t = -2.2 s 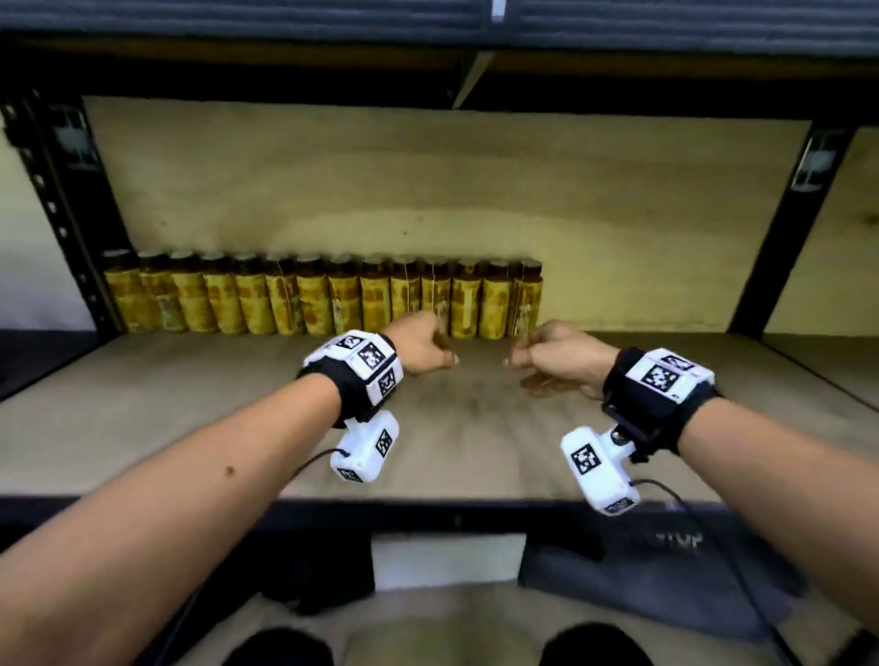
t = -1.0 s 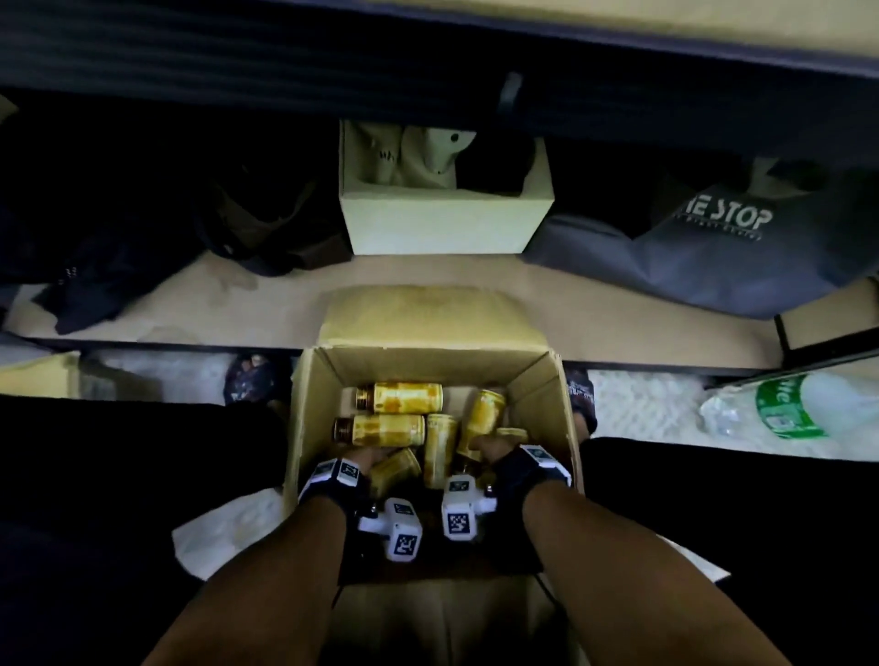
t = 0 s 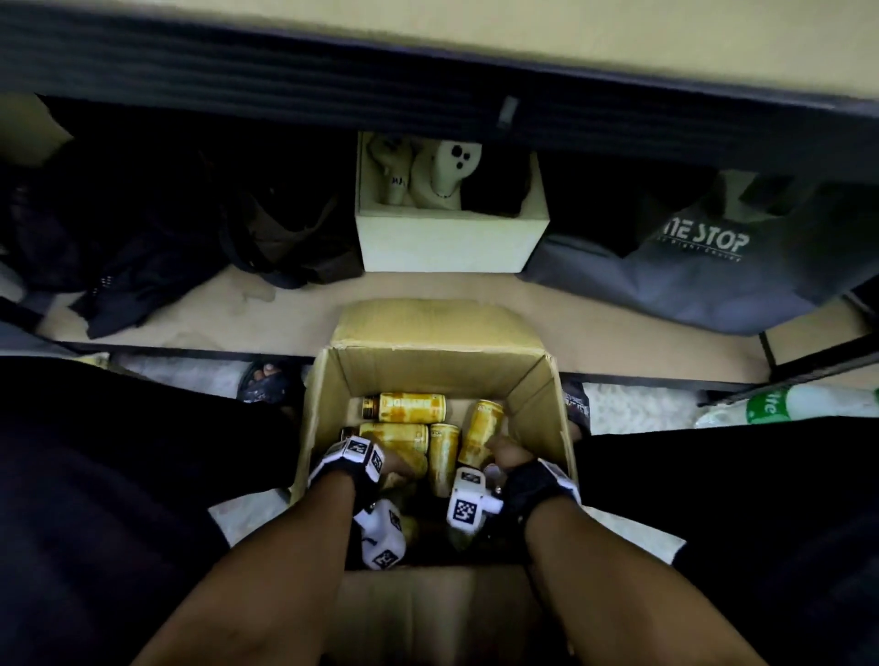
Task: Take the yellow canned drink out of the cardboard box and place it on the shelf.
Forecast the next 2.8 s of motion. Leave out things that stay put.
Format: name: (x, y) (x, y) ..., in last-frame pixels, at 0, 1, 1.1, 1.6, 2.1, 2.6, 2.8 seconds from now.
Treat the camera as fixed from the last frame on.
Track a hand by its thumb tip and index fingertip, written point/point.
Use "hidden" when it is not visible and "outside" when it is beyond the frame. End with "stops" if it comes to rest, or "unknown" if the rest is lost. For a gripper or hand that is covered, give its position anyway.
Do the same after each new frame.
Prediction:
yellow drink bottle: (396, 482) (699, 252) hidden outside outside outside outside
left hand: (409, 466)/(380, 447) (685, 210)/(636, 113) (877, 34)/outside outside outside outside outside
right hand: (488, 441)/(486, 451) (695, 181)/(801, 90) outside outside outside outside outside

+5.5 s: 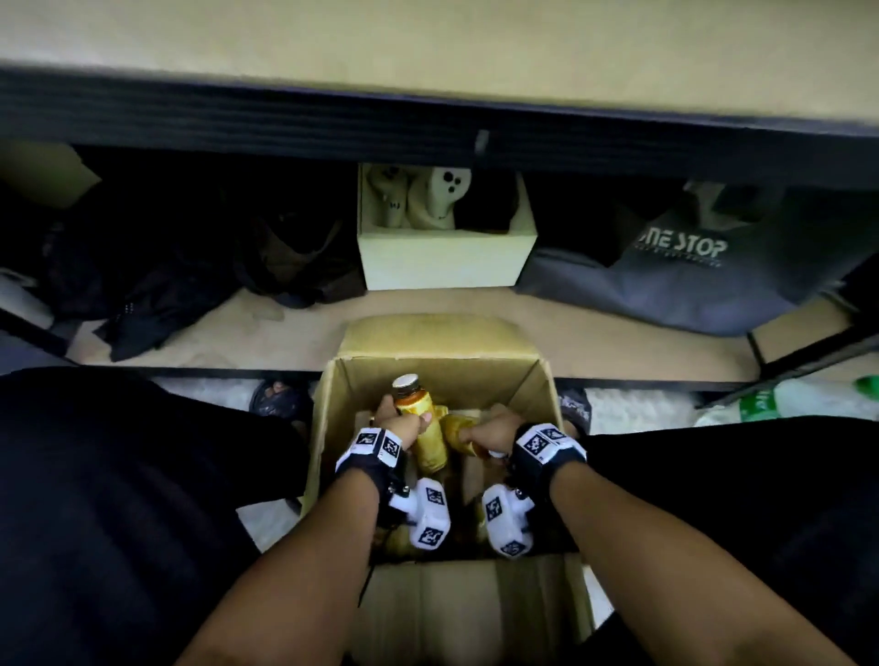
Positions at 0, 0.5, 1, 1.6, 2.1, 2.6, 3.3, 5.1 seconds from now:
yellow drink bottle: (420, 424) (517, 337) outside outside outside outside outside outside
yellow drink bottle: (463, 434) (571, 383) outside outside outside outside outside outside
left hand: (431, 420)/(408, 404) (540, 360)/(524, 307) outside outside outside outside outside unknown
right hand: (455, 438)/(473, 440) (567, 393)/(574, 344) outside outside outside outside outside unknown

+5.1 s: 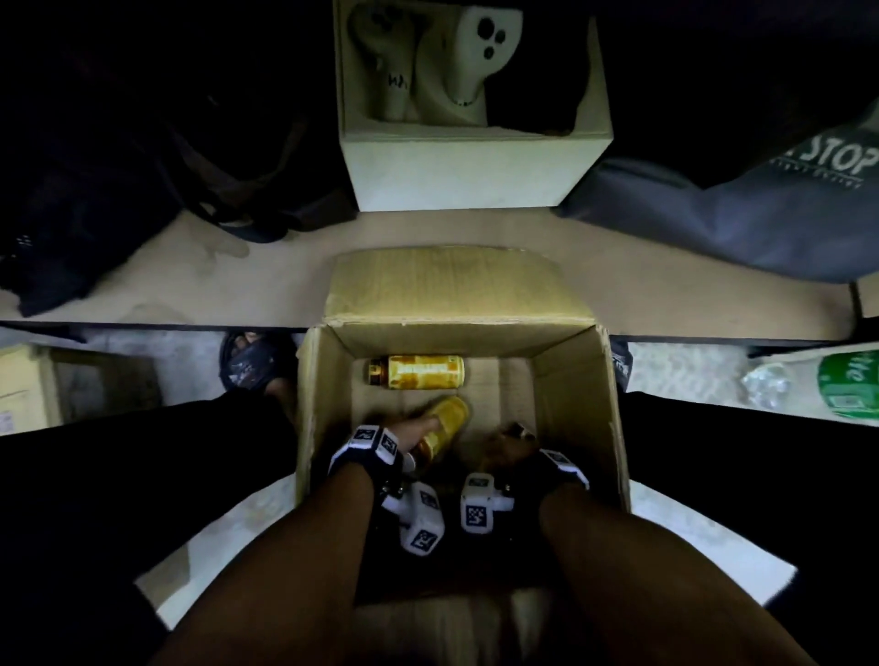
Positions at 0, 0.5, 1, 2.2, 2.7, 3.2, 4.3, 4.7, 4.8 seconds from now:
yellow drink bottle: hidden (456, 372) (778, 264) hidden hidden outside stops
yellow drink bottle: hidden (506, 368) (770, 197) outside outside outside outside stops

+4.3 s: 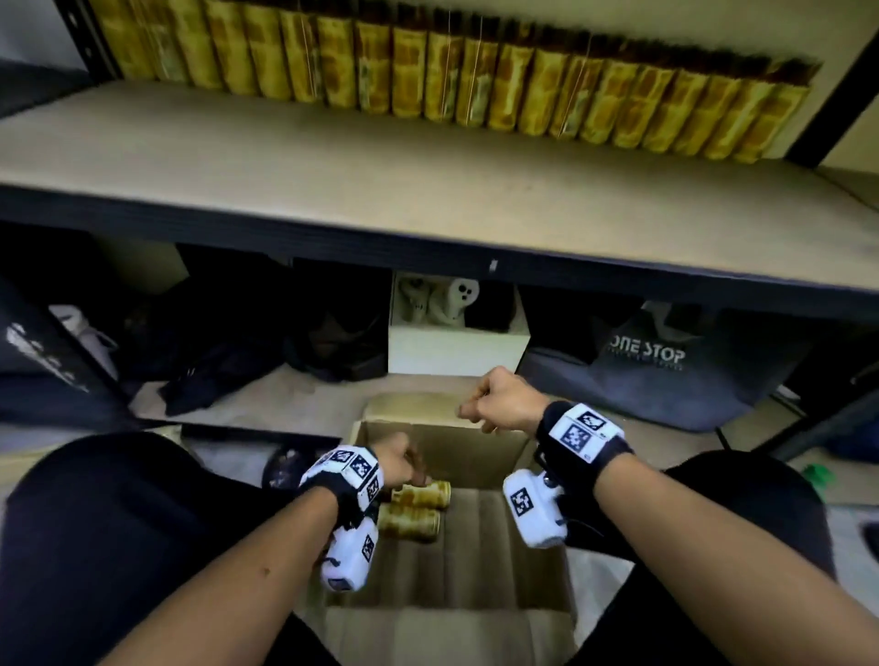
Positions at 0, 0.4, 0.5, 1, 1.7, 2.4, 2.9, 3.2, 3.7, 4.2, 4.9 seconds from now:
yellow drink bottle: (408, 522) (408, 522) (407, 521) (401, 516) (412, 529) (578, 419) outside (853, 195) (826, 161) (822, 122) (825, 102)
yellow drink bottle: (422, 494) (422, 494) (422, 494) (410, 488) (439, 514) (615, 436) outside outside (872, 185) (851, 156) (865, 108)
left hand: (426, 481)/(421, 470) (418, 496)/(414, 504) unknown
right hand: (455, 408)/(469, 411) (472, 465)/(460, 458) (477, 483)/(465, 477) (433, 503)/(426, 480) (430, 516)/(455, 515) (598, 452)/(586, 449) outside (863, 237)/outside (817, 213)/(837, 202) (810, 175)/(834, 171) (830, 139)/(856, 144)

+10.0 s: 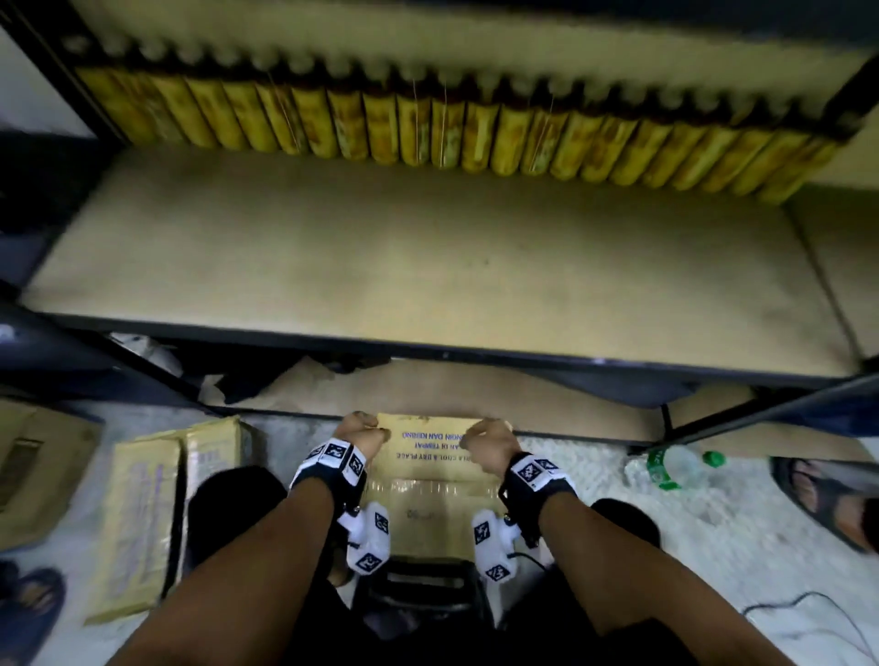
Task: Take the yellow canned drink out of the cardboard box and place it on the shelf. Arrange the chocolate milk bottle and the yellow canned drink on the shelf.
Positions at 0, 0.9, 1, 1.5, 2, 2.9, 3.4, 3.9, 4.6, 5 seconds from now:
left hand: (388, 435)/(382, 428) outside outside outside outside outside outside outside outside outside

